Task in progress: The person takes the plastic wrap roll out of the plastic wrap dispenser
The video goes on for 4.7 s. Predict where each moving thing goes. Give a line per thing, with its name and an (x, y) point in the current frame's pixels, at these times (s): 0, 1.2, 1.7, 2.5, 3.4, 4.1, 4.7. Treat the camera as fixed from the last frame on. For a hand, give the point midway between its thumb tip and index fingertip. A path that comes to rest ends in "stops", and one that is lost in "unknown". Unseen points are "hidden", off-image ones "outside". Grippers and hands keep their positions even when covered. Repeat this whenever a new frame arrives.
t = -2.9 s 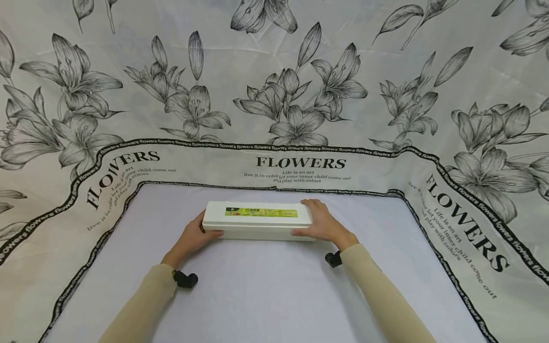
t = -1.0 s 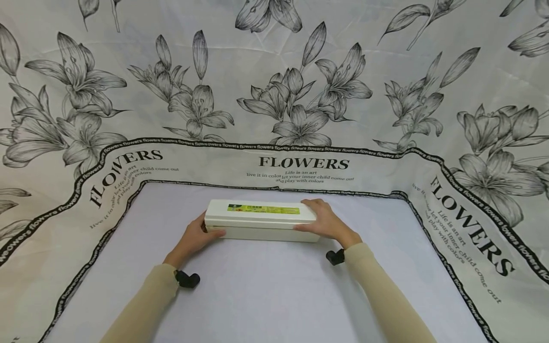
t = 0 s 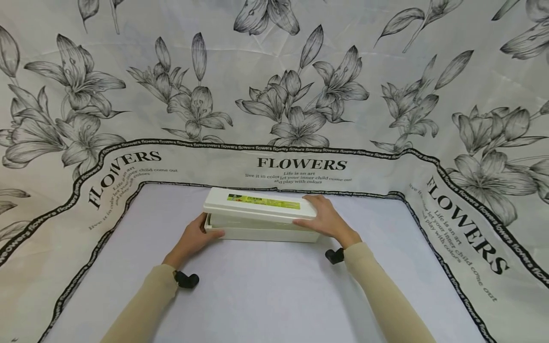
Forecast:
white dispenser lid with yellow-green label: (263, 205) (283, 205) (294, 204) (312, 208) (335, 213) (342, 215) (350, 216)
right hand: (306, 209) (327, 213) (337, 214) (355, 221) (379, 230) (386, 232) (393, 233)

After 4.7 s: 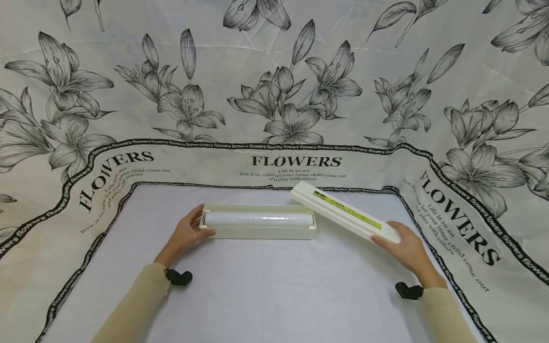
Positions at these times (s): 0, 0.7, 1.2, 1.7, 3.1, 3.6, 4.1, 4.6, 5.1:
white dispenser lid with yellow-green label: (345, 212) (353, 214) (357, 213) (361, 213) (372, 216) (378, 218) (384, 220) (384, 222) (383, 225)
right hand: (388, 229) (395, 231) (398, 230) (404, 231) (416, 234) (423, 238) (429, 239) (427, 242) (424, 245)

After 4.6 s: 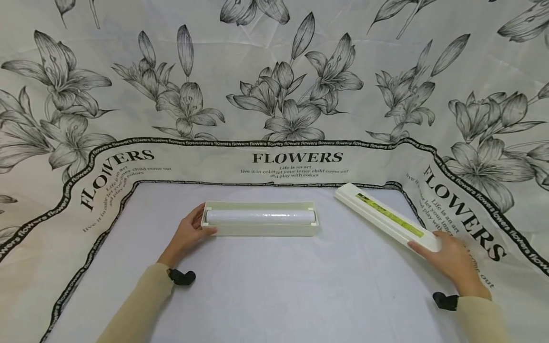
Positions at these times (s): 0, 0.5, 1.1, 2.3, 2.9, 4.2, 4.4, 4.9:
right hand: (431, 238) (428, 241) (424, 243) (406, 230) (381, 221) (324, 209) (322, 211) (317, 212)

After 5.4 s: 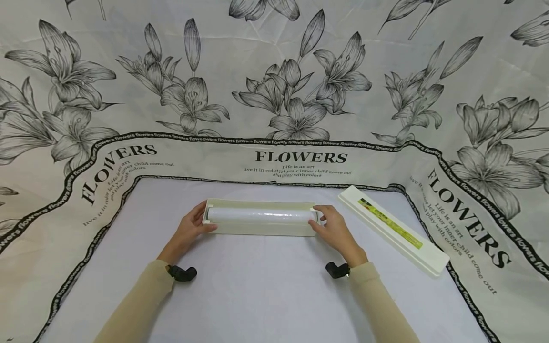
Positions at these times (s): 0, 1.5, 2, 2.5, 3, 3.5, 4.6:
right hand: (319, 214) (313, 213) (310, 214) (310, 215) (310, 214) (310, 214) (306, 217)

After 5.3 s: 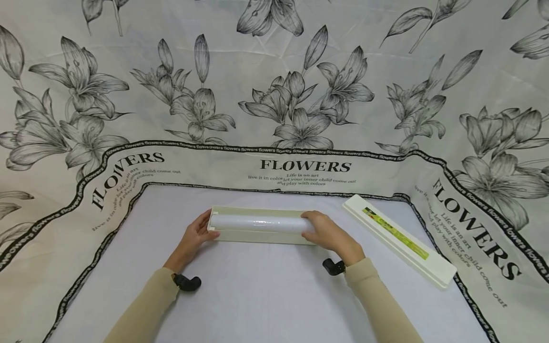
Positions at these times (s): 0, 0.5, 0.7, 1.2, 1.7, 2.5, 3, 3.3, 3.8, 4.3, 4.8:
plastic wrap roll: (264, 224) (264, 224) (265, 224) (267, 223) (277, 219) (297, 216) (311, 215) (317, 215) (318, 214) (323, 215) (325, 215)
right hand: (310, 224) (308, 224) (308, 224) (311, 223) (323, 222) (341, 225) (354, 227) (360, 228) (361, 230) (365, 232) (367, 233)

